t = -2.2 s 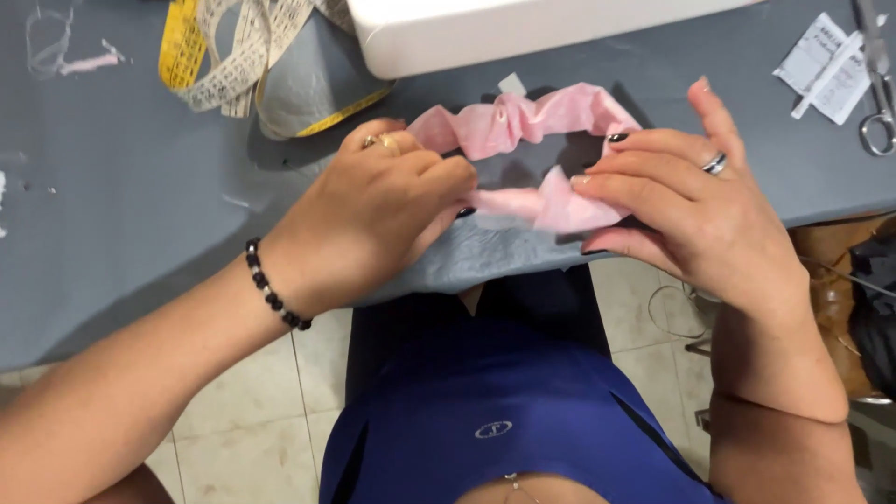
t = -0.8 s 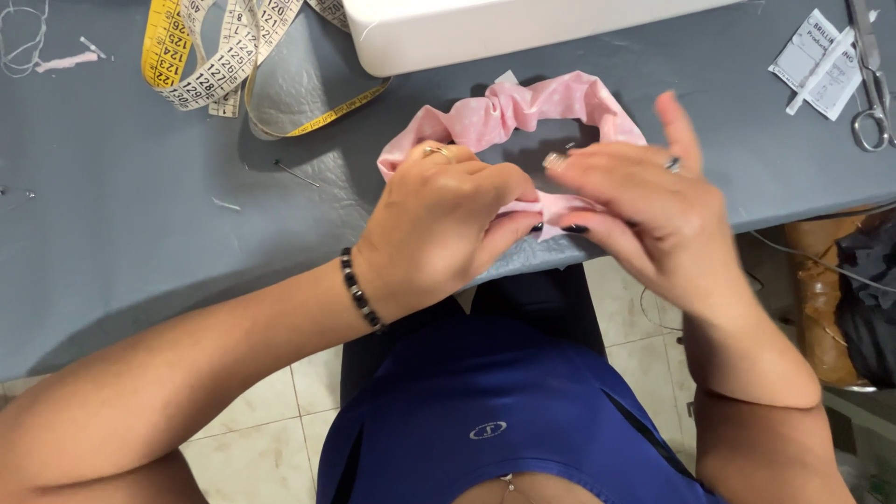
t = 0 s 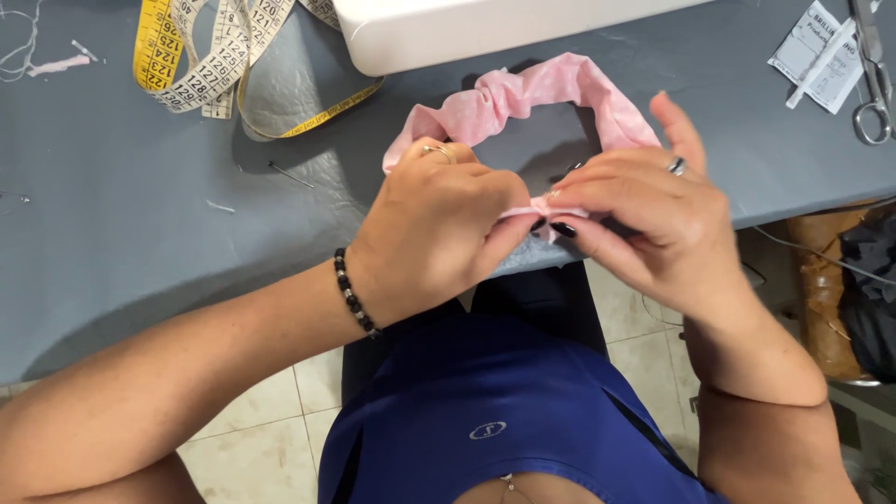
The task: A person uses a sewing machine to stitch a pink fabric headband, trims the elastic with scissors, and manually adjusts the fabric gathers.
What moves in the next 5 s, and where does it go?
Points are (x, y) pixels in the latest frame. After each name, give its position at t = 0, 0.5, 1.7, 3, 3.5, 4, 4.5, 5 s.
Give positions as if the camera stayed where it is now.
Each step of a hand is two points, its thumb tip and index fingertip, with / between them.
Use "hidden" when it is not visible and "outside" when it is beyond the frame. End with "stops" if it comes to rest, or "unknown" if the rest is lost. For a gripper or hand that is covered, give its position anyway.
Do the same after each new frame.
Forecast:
pink polka-dot fabric headband: (542, 209) (550, 203) (588, 189) (510, 223) (489, 222) (487, 228) (528, 388) (511, 318)
left hand: (533, 211)/(500, 230) (542, 214)/(518, 221) (552, 195)/(592, 167) (481, 225)/(502, 209) (413, 159)/(435, 163) (509, 87)/(514, 95) outside/(544, 491) (515, 356)/(503, 316)
right hand: (558, 212)/(549, 205) (565, 212)/(555, 202) (591, 203)/(599, 219) (521, 229)/(538, 206) (521, 235)/(535, 218) (500, 286)/(469, 233) outside/(593, 435) (516, 336)/(529, 298)

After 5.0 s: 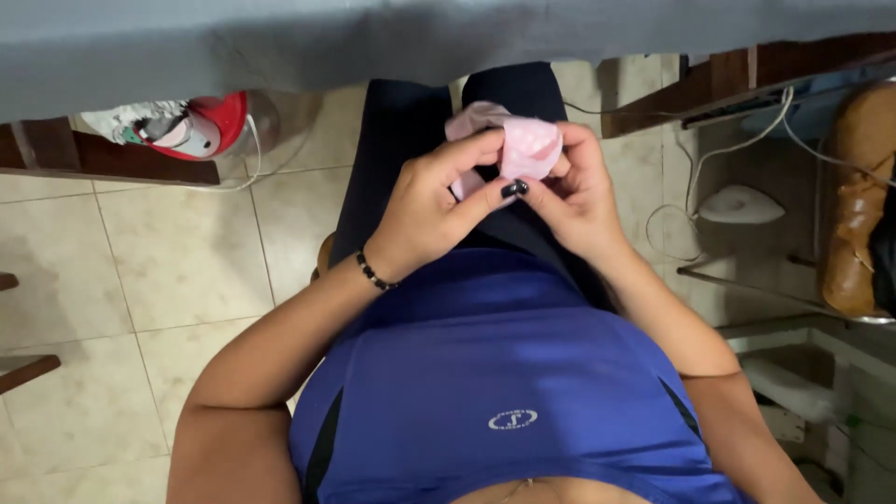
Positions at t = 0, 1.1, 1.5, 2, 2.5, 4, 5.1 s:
pink polka-dot fabric headband: (521, 147) outside outside outside outside outside outside
left hand: (522, 187)/(513, 130) outside outside outside outside outside outside
right hand: (522, 183)/(545, 134) outside outside outside outside outside outside

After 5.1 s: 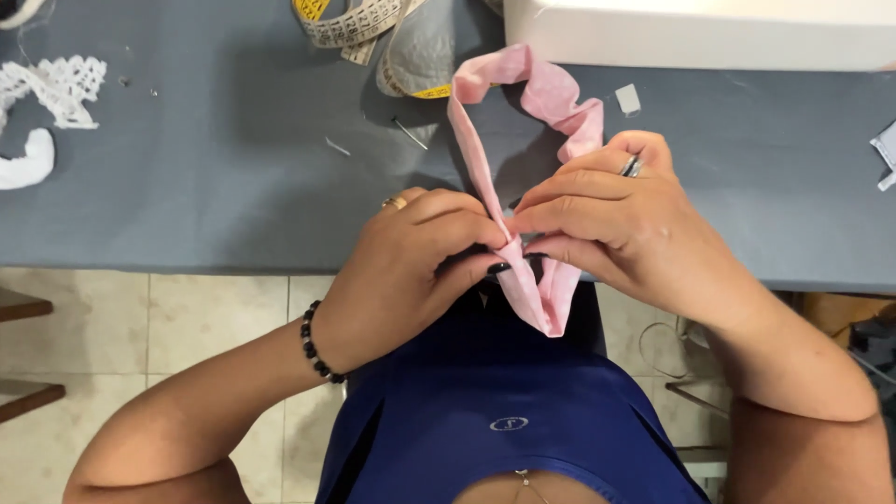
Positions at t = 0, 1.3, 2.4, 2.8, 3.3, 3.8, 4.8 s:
pink polka-dot fabric headband: (501, 224) (506, 220) (512, 223) (514, 223) (514, 221) (513, 217) (641, 216)
left hand: (500, 257)/(502, 245) (501, 244)/(514, 255) (511, 263)/(510, 260) (518, 275)/(517, 269) (516, 252)/(517, 257) (511, 246)/(513, 247) (614, 210)/(568, 243)
right hand: (530, 243)/(511, 227) (528, 255)/(533, 266) (545, 268)/(530, 249) (541, 257)/(532, 269) (542, 248)/(527, 253) (549, 223)/(531, 242) (733, 243)/(738, 212)

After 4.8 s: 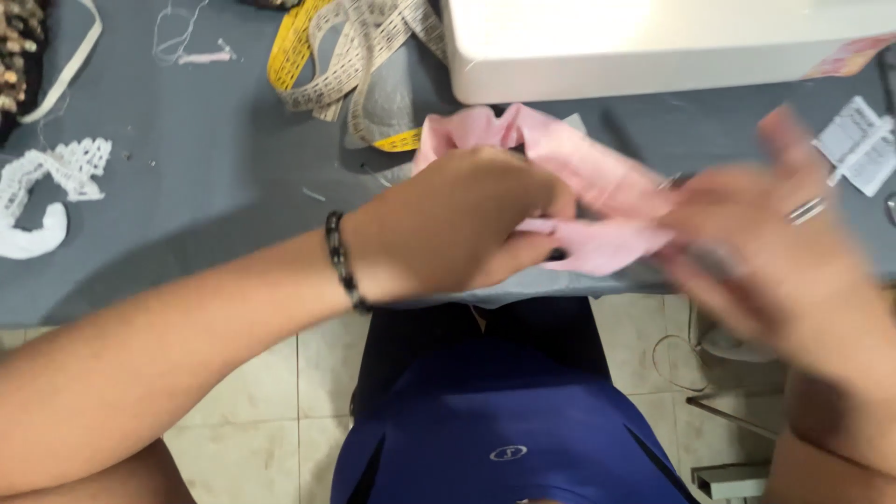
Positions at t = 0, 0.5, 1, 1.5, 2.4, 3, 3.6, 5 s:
pink polka-dot fabric headband: (581, 231) (623, 166) (626, 170) (592, 154) (656, 250) (692, 232) (675, 240) (680, 238)
left hand: (553, 227)/(517, 261) (619, 138)/(609, 177) (603, 175)/(668, 145) (615, 224)/(654, 221) unknown
right hand: (672, 248)/(664, 220) (674, 191)/(680, 163) (675, 194)/(678, 172) (665, 223)/(625, 221) (672, 252)/(681, 257) (678, 265)/(689, 259) (686, 283)/(687, 265) (673, 282)/(660, 285)

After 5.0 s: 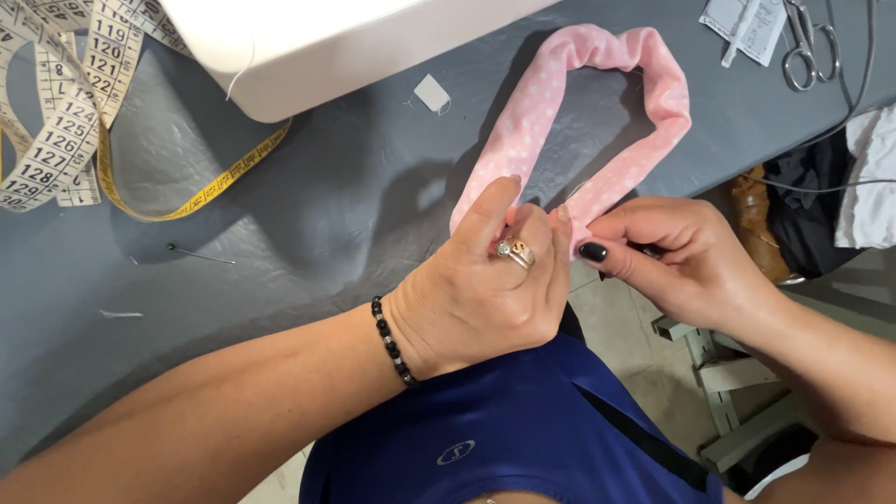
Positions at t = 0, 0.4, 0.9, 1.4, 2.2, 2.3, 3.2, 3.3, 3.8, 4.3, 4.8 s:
pink polka-dot fabric headband: (584, 204) (584, 205) (582, 210) (591, 205) (570, 219) (570, 218) (574, 209) (572, 209) (566, 207) (529, 212) (514, 230)
left hand: (562, 218)/(541, 229) (560, 217)/(540, 230) (543, 216)/(552, 216) (556, 208)/(558, 208) (540, 233)/(548, 233) (536, 231)/(546, 237) (539, 221)/(549, 218) (538, 221)/(548, 219) (536, 209)/(546, 210) (525, 232)/(505, 230) (502, 251)/(495, 258)
right hand: (591, 251)/(578, 255) (587, 255)/(584, 231) (649, 286)/(607, 284) (625, 267)/(621, 256) (576, 270)/(572, 259) (571, 265)/(571, 263) (580, 258)/(569, 259) (575, 264)/(571, 257) (573, 255)/(550, 249) (568, 202)/(560, 199) (537, 229)/(547, 231)

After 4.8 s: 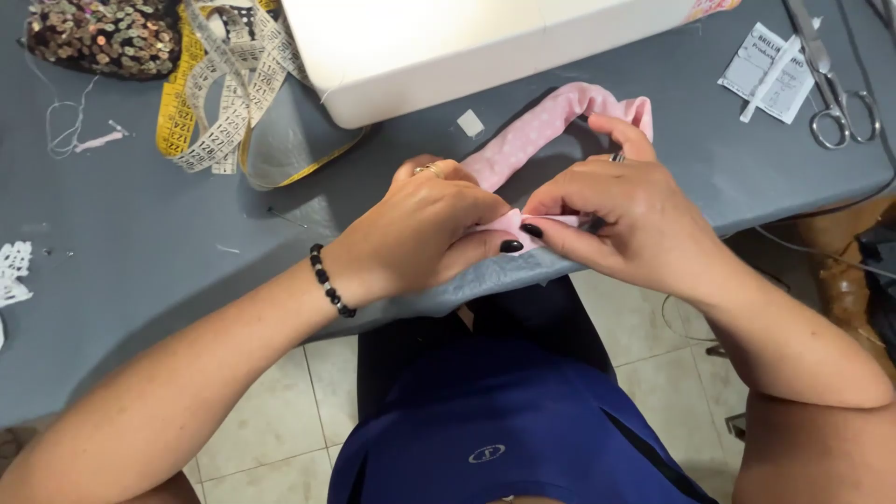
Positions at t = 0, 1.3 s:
pink polka-dot fabric headband: (515, 223) (504, 187)
left hand: (505, 241)/(502, 250) (461, 186)/(421, 196)
right hand: (531, 220)/(538, 223) (595, 127)/(552, 119)

